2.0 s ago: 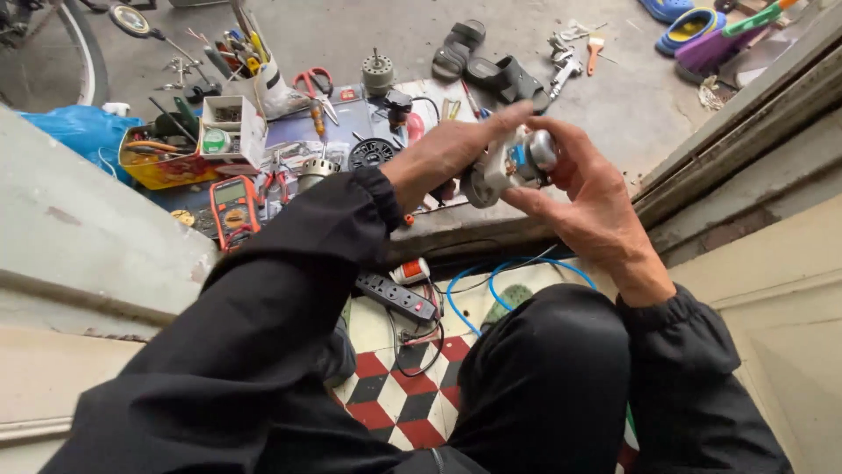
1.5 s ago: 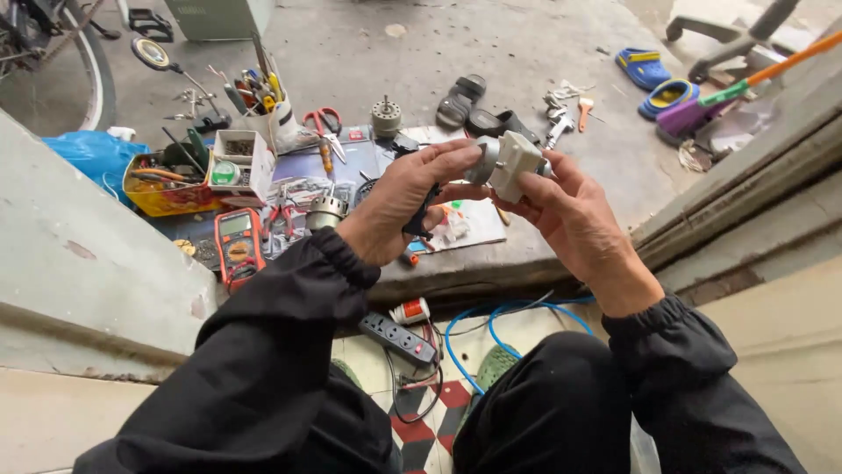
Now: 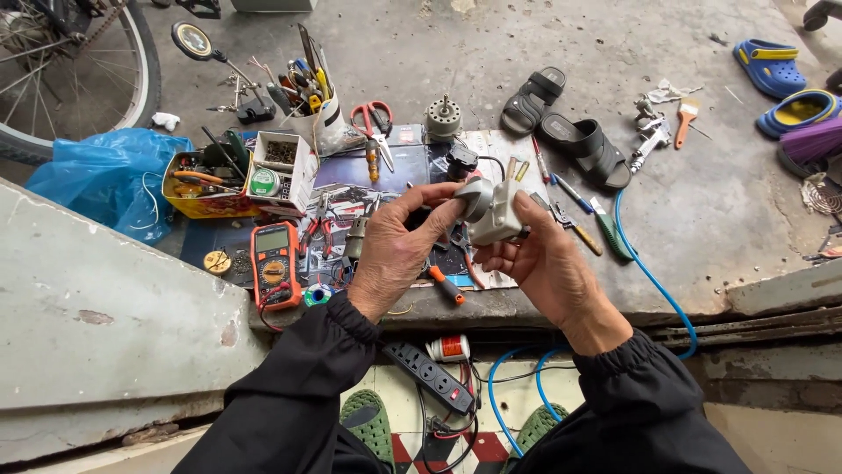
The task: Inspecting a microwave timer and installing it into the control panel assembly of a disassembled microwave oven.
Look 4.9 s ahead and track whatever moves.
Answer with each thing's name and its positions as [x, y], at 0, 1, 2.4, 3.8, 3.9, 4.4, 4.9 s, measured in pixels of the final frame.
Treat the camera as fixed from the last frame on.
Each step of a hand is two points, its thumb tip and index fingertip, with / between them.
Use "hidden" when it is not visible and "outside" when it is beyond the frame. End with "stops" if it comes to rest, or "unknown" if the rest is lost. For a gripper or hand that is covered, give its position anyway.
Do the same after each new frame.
small black hand tool: hidden [427, 272] [427, 292] hidden hidden hidden hidden
left hand: [461, 205]/[458, 189] [447, 204]/[470, 218] [450, 222]/[473, 245] [469, 214]/[461, 197] [473, 217]/[460, 195] [468, 216]/[463, 195] [452, 220]/[452, 212]
right hand: [525, 201]/[490, 202] [469, 234]/[526, 173] [461, 243]/[512, 181] [482, 246]/[529, 170] [479, 248]/[529, 171] [479, 247]/[529, 172] [478, 262]/[518, 180]

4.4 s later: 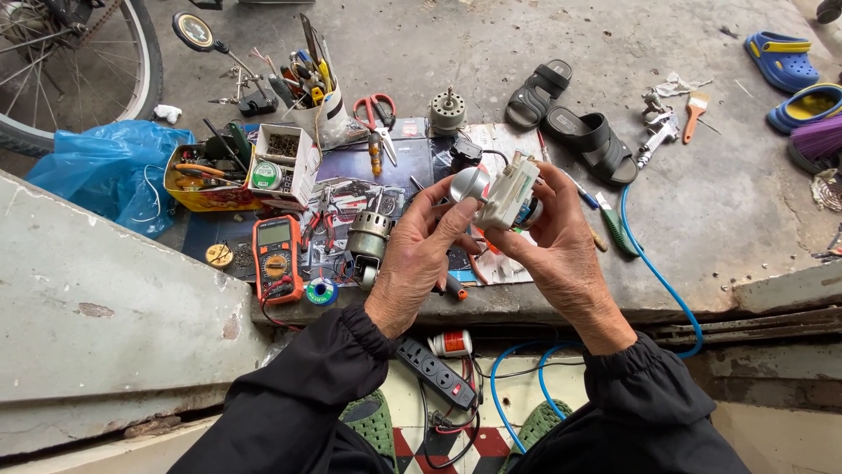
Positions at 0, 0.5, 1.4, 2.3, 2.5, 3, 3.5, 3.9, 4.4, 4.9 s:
white microwave timer with bell and grey knob: [503, 192] [499, 204] [510, 207] [506, 207] [505, 213] [514, 216] [517, 227] [511, 220] [490, 206] [488, 204]
small black hand tool: hidden hidden hidden [428, 272] [435, 276] [452, 289] hidden hidden hidden [435, 268]
left hand: [468, 203]/[464, 183] [452, 208]/[453, 200] [460, 215]/[464, 226] [456, 213]/[471, 239] [470, 214]/[464, 245] [490, 234]/[488, 266] [495, 229]/[498, 206] [490, 217]/[487, 209] [480, 207]/[465, 203] [454, 198]/[481, 212]
right hand: [480, 235]/[531, 159] [479, 251]/[519, 167] [506, 238]/[530, 156] [502, 257]/[520, 163] [509, 243]/[521, 177] [564, 193]/[515, 176] [563, 177]/[494, 211] [559, 175]/[501, 218] [475, 228]/[502, 171] [480, 225]/[515, 175]

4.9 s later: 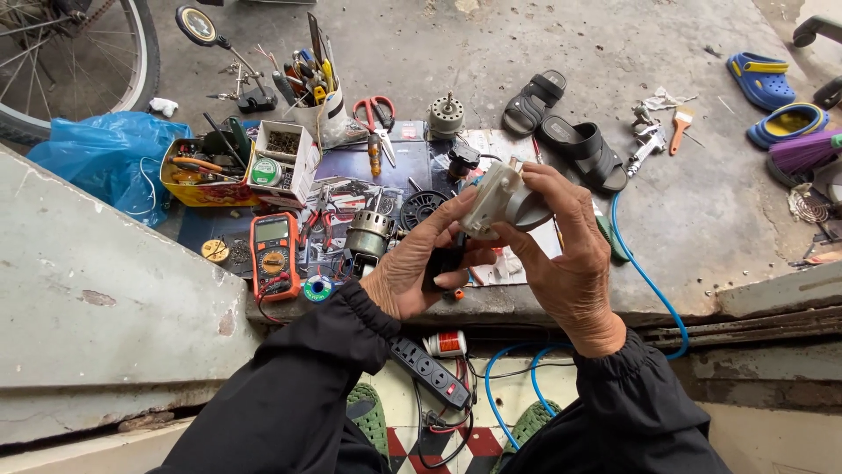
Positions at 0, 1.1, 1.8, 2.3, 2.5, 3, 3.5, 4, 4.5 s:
white microwave timer with bell and grey knob: [497, 201] [487, 183] [489, 184] [487, 180] [489, 180] [488, 181] [489, 180] [498, 189] [495, 187]
left hand: [463, 195]/[488, 210] [472, 201]/[467, 198] [476, 197]/[469, 190] [476, 196]/[466, 194] [478, 197]/[469, 196] [479, 197]/[467, 192] [476, 206]/[468, 189] [482, 217]/[478, 194] [476, 217]/[473, 194]
right hand: [490, 221]/[527, 172] [492, 223]/[517, 182] [549, 199]/[512, 194] [499, 220]/[530, 186] [489, 218]/[535, 185] [487, 222]/[537, 185] [520, 213]/[533, 182] [565, 188]/[514, 200] [559, 191]/[514, 194]

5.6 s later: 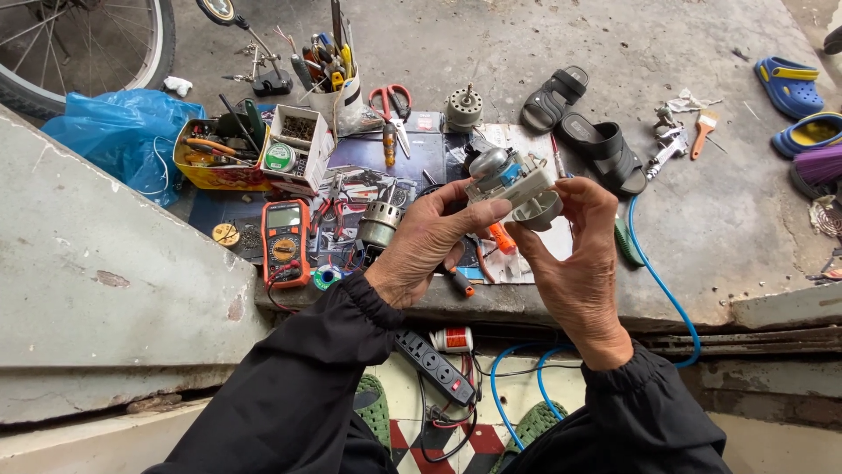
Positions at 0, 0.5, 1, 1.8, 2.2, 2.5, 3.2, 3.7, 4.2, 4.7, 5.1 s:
left hand: [499, 207]/[492, 191] [504, 213]/[494, 183] [514, 228]/[507, 195] [505, 218]/[499, 194] [503, 215]/[496, 197] [507, 213]/[498, 190] [508, 225]/[500, 193] [514, 223]/[508, 189] [502, 213]/[489, 177] [503, 213]/[489, 174] [512, 199]/[496, 173]
right hand: [504, 226]/[562, 179] [549, 218]/[564, 179] [587, 197]/[542, 196] [559, 219]/[567, 177] [513, 227]/[567, 183] [511, 228]/[566, 184] [576, 212]/[564, 180] [610, 193]/[545, 192] [577, 204]/[533, 208] [575, 212]/[537, 205] [551, 218]/[568, 186]

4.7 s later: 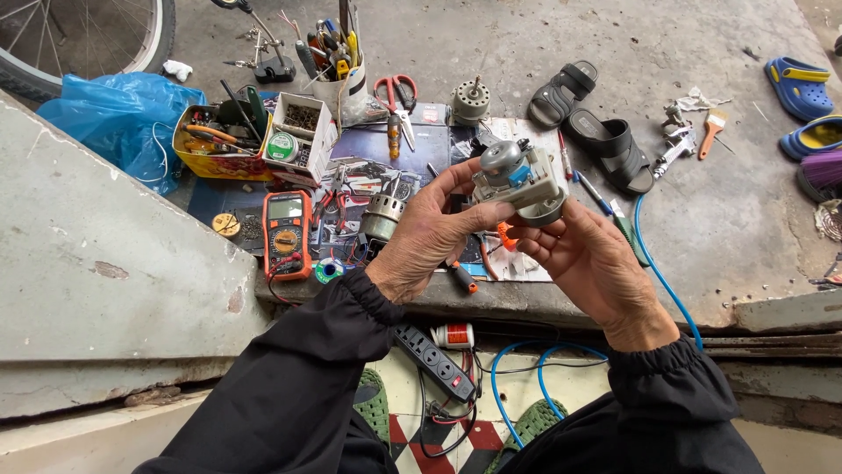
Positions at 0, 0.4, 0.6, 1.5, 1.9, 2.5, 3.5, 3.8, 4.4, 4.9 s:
white microwave timer with bell and grey knob: [521, 179] [528, 170] [530, 168] [657, 91] hidden hidden hidden hidden hidden hidden
left hand: [504, 207]/[489, 166] [513, 192]/[496, 165] [524, 179]/[498, 158] [697, 21]/[652, 117] unknown
right hand: [577, 206]/[538, 198] [552, 211]/[569, 179] [532, 209]/[579, 175] [711, 186]/[738, 137] unknown

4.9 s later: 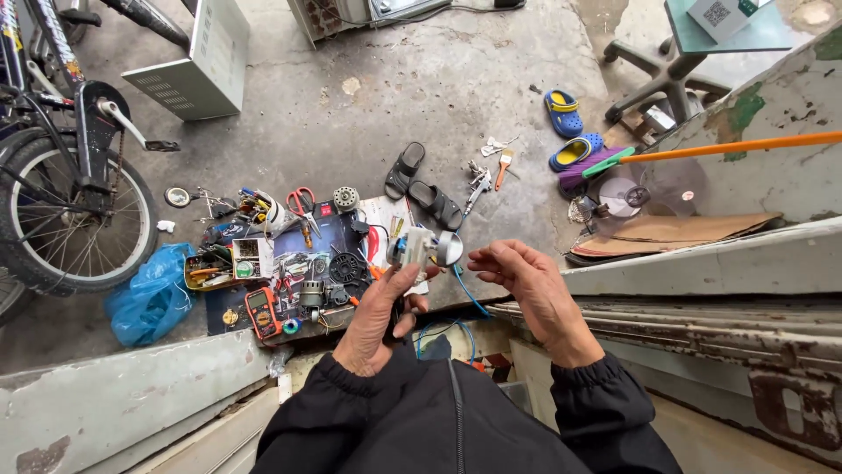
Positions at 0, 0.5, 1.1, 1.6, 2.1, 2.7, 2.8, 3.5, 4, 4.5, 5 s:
white microwave timer with bell and grey knob: [422, 250] [437, 229] [474, 252] [468, 200] [423, 88] outside outside outside outside outside outside
small black hand tool: [396, 316] [407, 294] [441, 314] [438, 260] [405, 139] [387, 40] [383, 15] outside outside outside outside
left hand: [411, 268]/[418, 255] [422, 233]/[437, 239] [466, 266]/[468, 260] [457, 211]/[456, 213] [412, 93]/[428, 106] outside outside outside outside outside outside
right hand: [494, 244]/[481, 250] [533, 250]/[515, 256] [515, 245]/[498, 253] [479, 215]/[489, 194] [438, 104]/[446, 80] outside outside outside outside outside outside

